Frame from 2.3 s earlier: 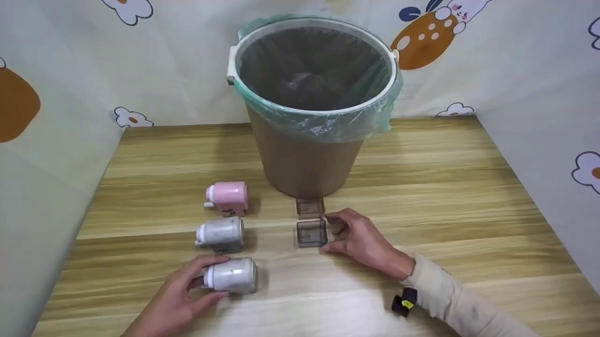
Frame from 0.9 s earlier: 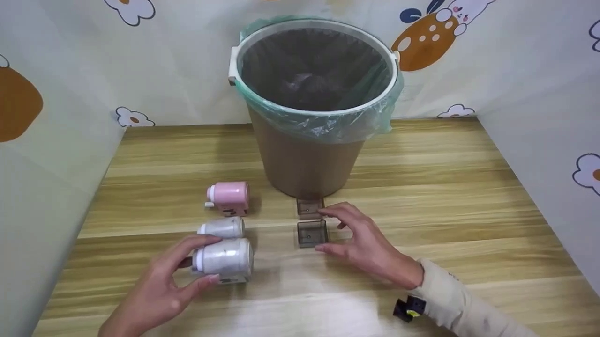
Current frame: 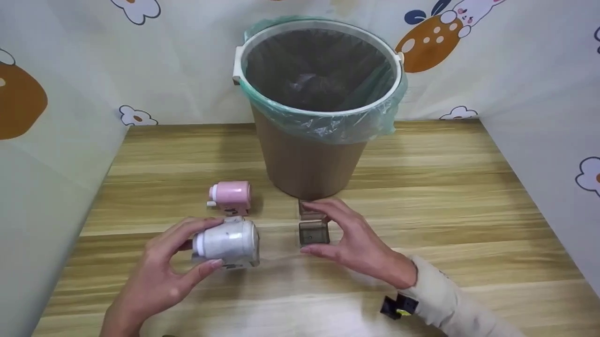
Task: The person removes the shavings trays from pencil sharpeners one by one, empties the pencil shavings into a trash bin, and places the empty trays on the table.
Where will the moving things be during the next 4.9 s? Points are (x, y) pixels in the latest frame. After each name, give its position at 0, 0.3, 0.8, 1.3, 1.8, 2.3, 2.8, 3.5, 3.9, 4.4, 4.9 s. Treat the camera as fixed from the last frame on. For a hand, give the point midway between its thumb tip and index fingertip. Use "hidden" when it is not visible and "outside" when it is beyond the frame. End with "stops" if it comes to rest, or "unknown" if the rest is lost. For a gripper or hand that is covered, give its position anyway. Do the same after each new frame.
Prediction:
white-grey pencil sharpener: (228, 243) (228, 237) (227, 230) (230, 223) (233, 224) (233, 225) (236, 225) (241, 224) (243, 224) (240, 226) (227, 227)
left hand: (217, 246) (218, 242) (216, 233) (218, 226) (223, 226) (224, 225) (226, 225) (230, 224) (233, 225) (232, 226) (218, 231)
right hand: (298, 230) (291, 230) (279, 230) (265, 231) (255, 233) (253, 236) (257, 235) (262, 235) (263, 235) (269, 236) (290, 232)

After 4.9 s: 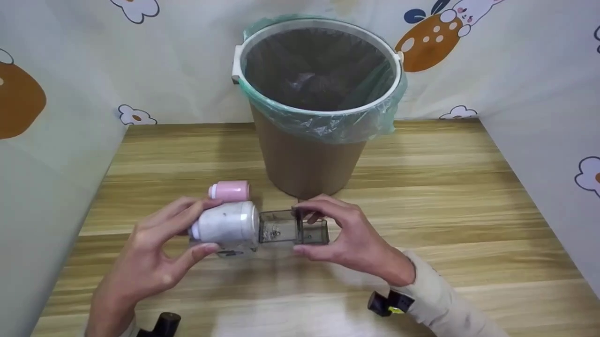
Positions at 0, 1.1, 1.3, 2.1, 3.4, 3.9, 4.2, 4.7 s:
white-grey pencil sharpener: (226, 227) (226, 235) (228, 239) (227, 253) (224, 264) (220, 264) stops
smoky transparent shavings tray: (280, 227) (302, 217) (304, 213) (318, 197) (336, 156) (345, 136) (356, 118) (363, 91)
left hand: (217, 230) (218, 238) (220, 242) (219, 257) (216, 268) (213, 267) stops
right hand: (289, 232) (309, 221) (313, 217) (329, 198) (350, 157) (358, 138) (369, 119) (375, 96)

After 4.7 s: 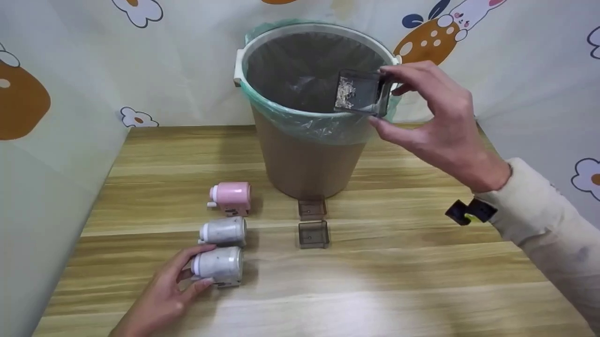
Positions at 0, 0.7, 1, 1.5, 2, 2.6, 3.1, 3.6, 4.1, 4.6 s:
smoky transparent shavings tray: (362, 94) (362, 72) (358, 70) (359, 70) (357, 71) (363, 74) (362, 70) (360, 67) (370, 66) (370, 63)
right hand: (373, 98) (374, 76) (370, 73) (367, 73) (365, 75) (361, 74) (356, 76) (355, 82) (362, 70) (382, 64)

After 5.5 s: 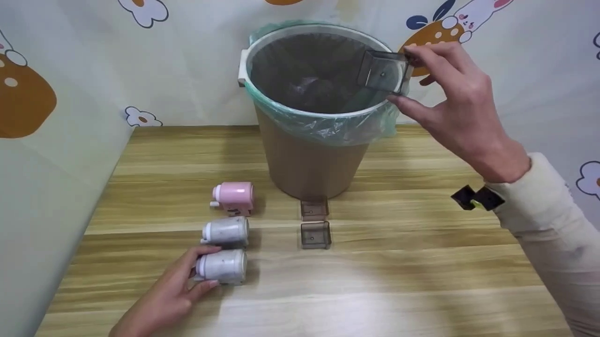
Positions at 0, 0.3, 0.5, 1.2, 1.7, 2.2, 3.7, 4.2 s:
smoky transparent shavings tray: (384, 72) (383, 81) (377, 84) (369, 107) (362, 129) (355, 148) (325, 210) (319, 229)
right hand: (395, 79) (390, 86) (387, 92) (380, 113) (373, 134) (366, 154) (332, 213) (327, 232)

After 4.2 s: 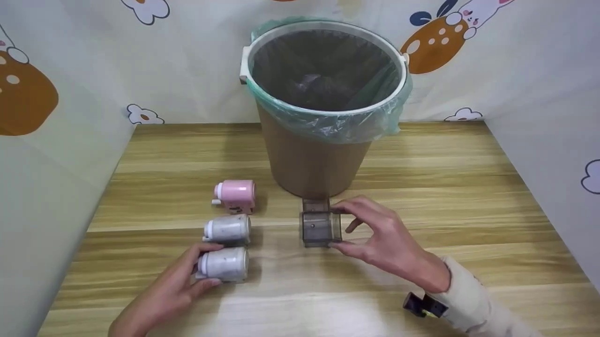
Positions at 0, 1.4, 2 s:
smoky transparent shavings tray: (321, 227) (318, 260) (318, 263)
right hand: (328, 230) (327, 264) (326, 268)

